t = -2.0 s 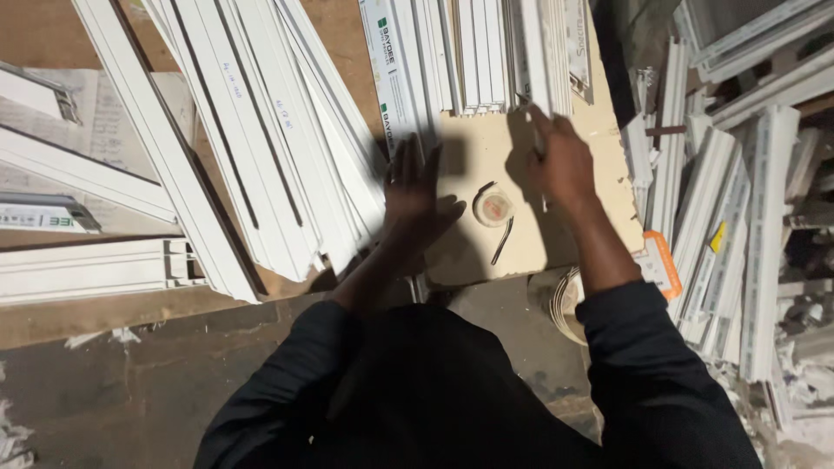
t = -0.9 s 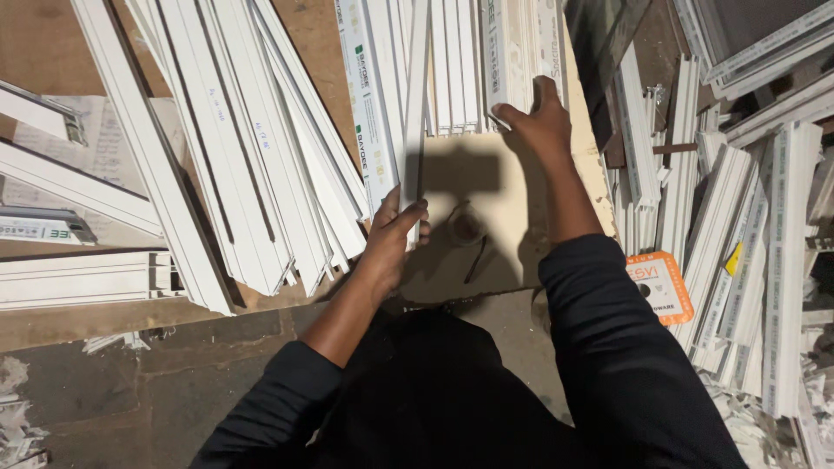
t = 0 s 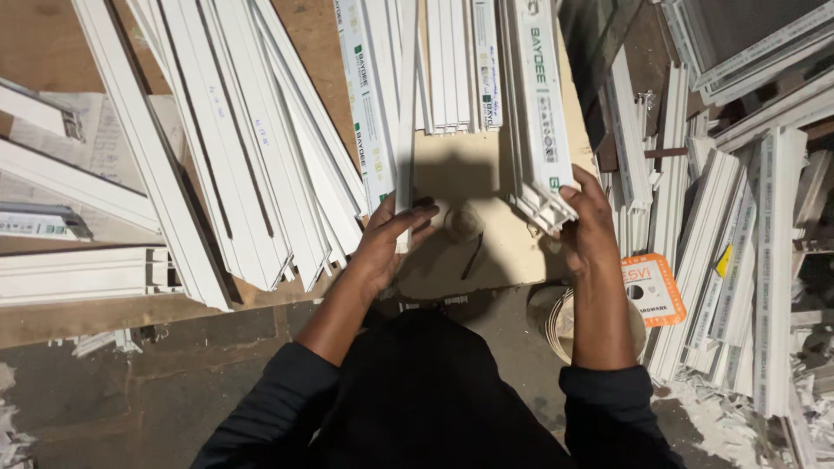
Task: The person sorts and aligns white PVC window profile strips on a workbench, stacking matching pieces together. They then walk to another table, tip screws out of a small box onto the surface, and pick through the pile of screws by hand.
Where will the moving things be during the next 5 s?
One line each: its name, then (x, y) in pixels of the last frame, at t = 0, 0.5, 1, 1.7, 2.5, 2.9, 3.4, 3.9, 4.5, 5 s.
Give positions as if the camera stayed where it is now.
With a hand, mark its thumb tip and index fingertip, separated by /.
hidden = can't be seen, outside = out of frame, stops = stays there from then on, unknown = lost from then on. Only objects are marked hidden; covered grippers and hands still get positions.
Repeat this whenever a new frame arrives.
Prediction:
thin white PVC strip: (407, 117) (410, 109) (437, 103) (435, 106) (506, 66) (552, 58) stops
wide BAYDEE-labelled PVC profile: (537, 104) (529, 115) (532, 65) (515, 24) stops
grooved white PVC profile: (447, 65) (447, 65) (447, 65) (447, 65) (447, 65) (447, 65) (447, 65) (450, 41) (460, 64) (466, 44)
left hand: (416, 212)/(417, 188) (428, 240)/(398, 191) (399, 254)/(390, 222) (413, 264)/(411, 234) (396, 266)/(399, 246) (407, 271)/(413, 248) (402, 273)/(406, 251) (375, 289)/(375, 264) (368, 295)/(369, 274) (367, 289)/(367, 267)
right hand: (562, 190)/(563, 165) (550, 229)/(565, 200) (564, 144)/(562, 127) (452, 194)/(470, 169) (513, 183)/(532, 141) (555, 153)/(576, 114) (475, 157)/(475, 148) (419, 120)/(420, 84) (429, 109)/(426, 80) (452, 105)/(448, 82)

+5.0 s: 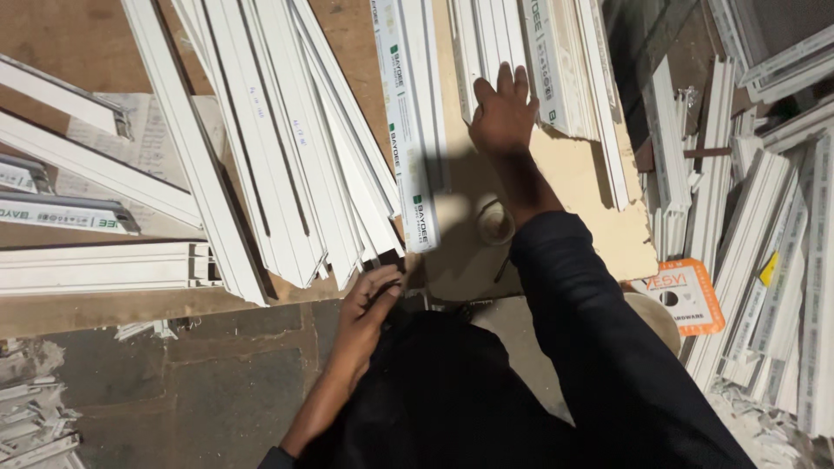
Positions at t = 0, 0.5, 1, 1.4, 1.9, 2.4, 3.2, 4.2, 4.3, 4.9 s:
narrow BAYDEE-labelled PVC strip: (404, 124) (399, 99) (392, 86) (375, 99) (413, 97) (522, 64) (517, 48) (544, 39) (542, 36) (483, 52)
grooved white PVC profile: (500, 50) (491, 23) stops
wide mitred white profile with dark grooves: (258, 141) (258, 141) (258, 141) (258, 141) (258, 141) (258, 141) (258, 141) (258, 141) (258, 141) (258, 109)
left hand: (394, 292)/(394, 270) (423, 255)/(422, 213) (439, 232)/(403, 173) (397, 214)/(388, 178) (420, 274)/(421, 245) (403, 285)/(400, 259) (309, 257)/(256, 237) (345, 264)/(337, 248) (343, 261)/(336, 244) (350, 251)/(274, 221)
right hand: (483, 110)/(479, 86) (450, 190)/(460, 168) (440, 178)/(454, 151) (450, 182)/(459, 159) (442, 211)/(449, 171) (520, 155)/(550, 104) (432, 257)/(433, 245) (555, 139)/(617, 102) (555, 152)/(612, 125) (499, 192)/(495, 188)

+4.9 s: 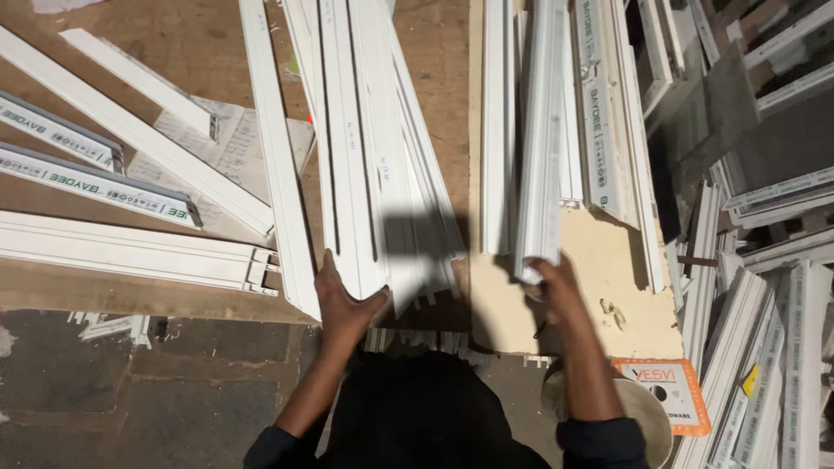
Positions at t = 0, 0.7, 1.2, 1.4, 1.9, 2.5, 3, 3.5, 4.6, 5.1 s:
narrow BAYDEE-labelled PVC strip: (542, 143) (468, 141) stops
wide mitred white profile with dark grooves: (349, 150) (355, 159) (363, 147) (403, 147) (560, 164) (564, 166) (572, 157) stops
long mitred white PVC profile: (278, 156) (278, 156) (278, 156) (278, 156) (278, 156) (278, 156) (278, 156) (291, 206) (275, 132) (357, 161)
mitred white PVC profile with blue writing: (388, 159) (388, 159) (388, 159) (388, 159) (388, 159) (388, 159) (388, 159) (388, 159) (413, 166) (535, 185)
left hand: (388, 292)/(321, 250) (383, 291)/(344, 246) (380, 260)/(364, 232) (431, 274)/(402, 234) (549, 278)/(512, 233) (536, 260)/(513, 222) (383, 277)/(348, 247) (328, 302)/(304, 265) (348, 298)/(324, 273) (408, 306)/(378, 263)
right hand: (531, 263)/(526, 260) (388, 245)/(401, 216) (377, 239)/(410, 208) (420, 254)/(459, 205) (551, 256)/(573, 216) (574, 254)/(589, 245) (519, 309)/(514, 282) (525, 331)/(536, 296) (431, 272)/(470, 247) (527, 294)/(547, 262)

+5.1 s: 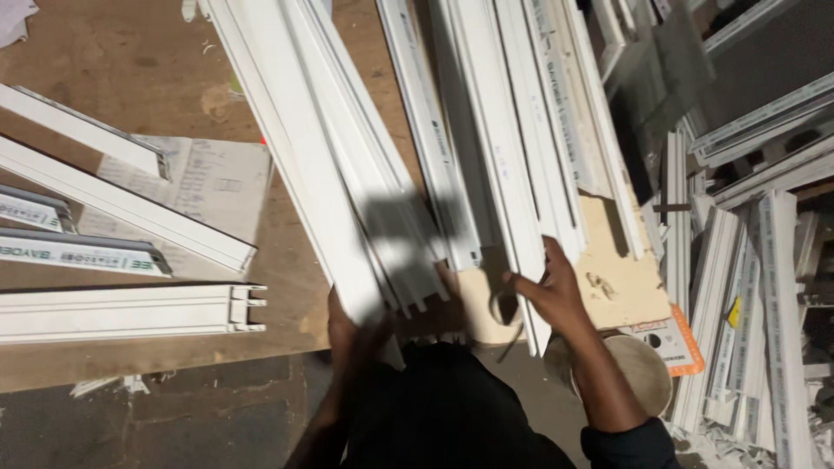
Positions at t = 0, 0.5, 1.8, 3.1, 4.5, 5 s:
long mitred white PVC profile: (313, 176) (493, 126) (517, 140) stops
mitred white PVC profile with blue writing: (499, 169) (561, 138) (548, 142) stops
wide white PVC track profile: (128, 313) (128, 313) (128, 313) (46, 332) (302, 164) (286, 178)
cream-white PVC channel profile: (267, 130) (267, 130) (267, 130) (267, 130) (267, 130) (270, 197)
left hand: (395, 311)/(357, 272) (511, 238)/(460, 200) (385, 289)/(360, 263) (112, 350)/(124, 340) (354, 260)/(349, 248) (376, 294)/(317, 256)
right hand: (510, 276)/(525, 240) (544, 215)/(563, 187) (465, 311)/(465, 298) (234, 365)/(216, 311) (359, 302)/(375, 249) (372, 312)/(367, 266)

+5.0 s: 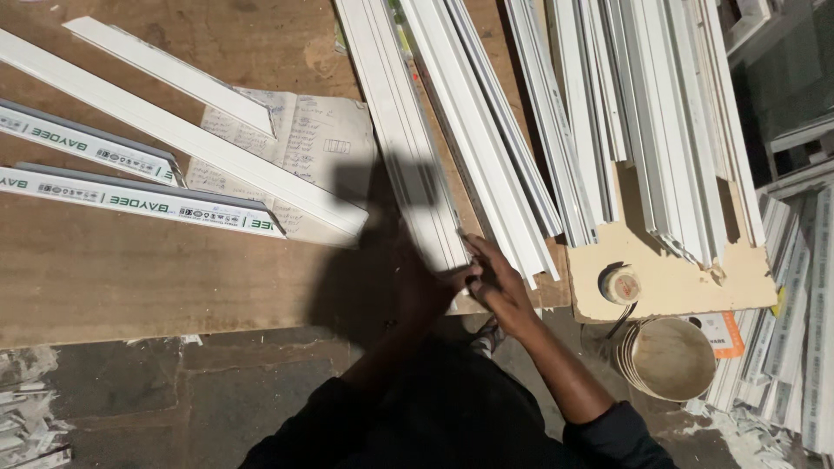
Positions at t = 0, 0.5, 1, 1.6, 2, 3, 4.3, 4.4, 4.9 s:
narrow BAYDEE-labelled PVC strip: (547, 124) (547, 124) (547, 124) (559, 95) (562, 111) (546, 94) (628, 91) (622, 88) (641, 91)
wide white PVC track profile: (401, 143) (406, 140) (463, 124) (484, 138) stops
cream-white PVC channel profile: (391, 163) (406, 147) stops
narrow BAYDEE-labelled PVC strip: (508, 120) (508, 120) (508, 120) (508, 120) (506, 113) (476, 77) (474, 67) (477, 69) (521, 92)
left hand: (471, 267)/(412, 225) (482, 262)/(434, 215) (540, 253)/(493, 203) (520, 238)/(486, 201) (530, 222)/(515, 190) (526, 178)/(517, 158) (514, 189)/(483, 139) (508, 187)/(489, 133) (550, 186)/(505, 134)
right hand: (474, 284)/(471, 238) (446, 219)/(452, 185) (494, 201)/(493, 161) (496, 194)/(524, 180) (536, 189)/(554, 175) (538, 184)/(552, 166) (589, 181)/(612, 144) (587, 177)/(613, 138) (605, 167)/(630, 123)

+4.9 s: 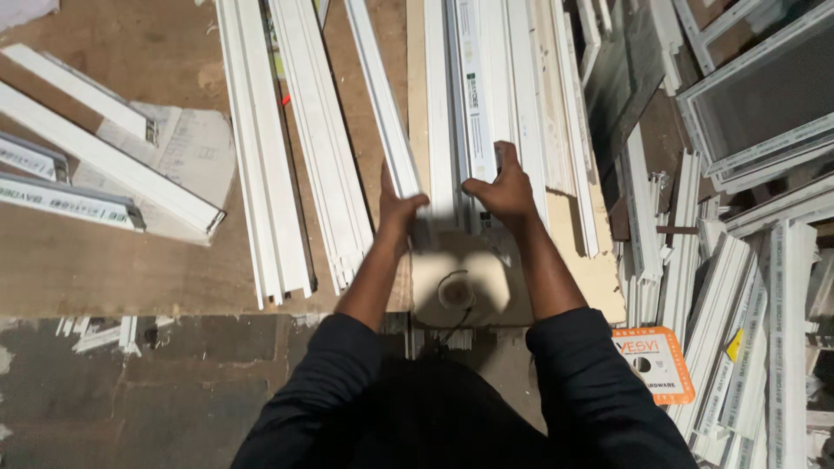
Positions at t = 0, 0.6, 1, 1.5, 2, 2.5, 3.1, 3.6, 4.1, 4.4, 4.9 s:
wide white PVC track profile: (321, 143) (321, 143) (321, 143) (329, 151) (363, 147) (486, 168) (537, 146) stops
white PVC channel profile: hidden hidden hidden hidden (369, 198) (467, 220) (505, 196) (505, 154) stops
cream-white PVC channel profile: (262, 154) (262, 154) (262, 154) (262, 154) (262, 154) (262, 154) (262, 154) (262, 154) (268, 177) (295, 171) (376, 187)
narrow BAYDEE-labelled PVC strip: (386, 115) (438, 118) stops
left hand: (426, 203)/(387, 154) (447, 171)/(429, 146) (411, 188)/(390, 155) (363, 222)/(332, 210) (341, 173)/(375, 177) (479, 152)/(478, 132) (523, 124)/(514, 123) (473, 175)/(442, 133) (303, 264)/(270, 252) (322, 275)/(325, 260) (385, 189)/(399, 186)
right hand: (470, 184)/(497, 145) (467, 189)/(483, 184) (428, 229)/(428, 213) (366, 214)/(361, 205) (409, 231)/(420, 203) (528, 289)/(544, 241) (555, 240)/(561, 209) (556, 224)/(582, 197) (336, 287)/(334, 273) (341, 240)/(343, 235) (464, 331)/(488, 303)

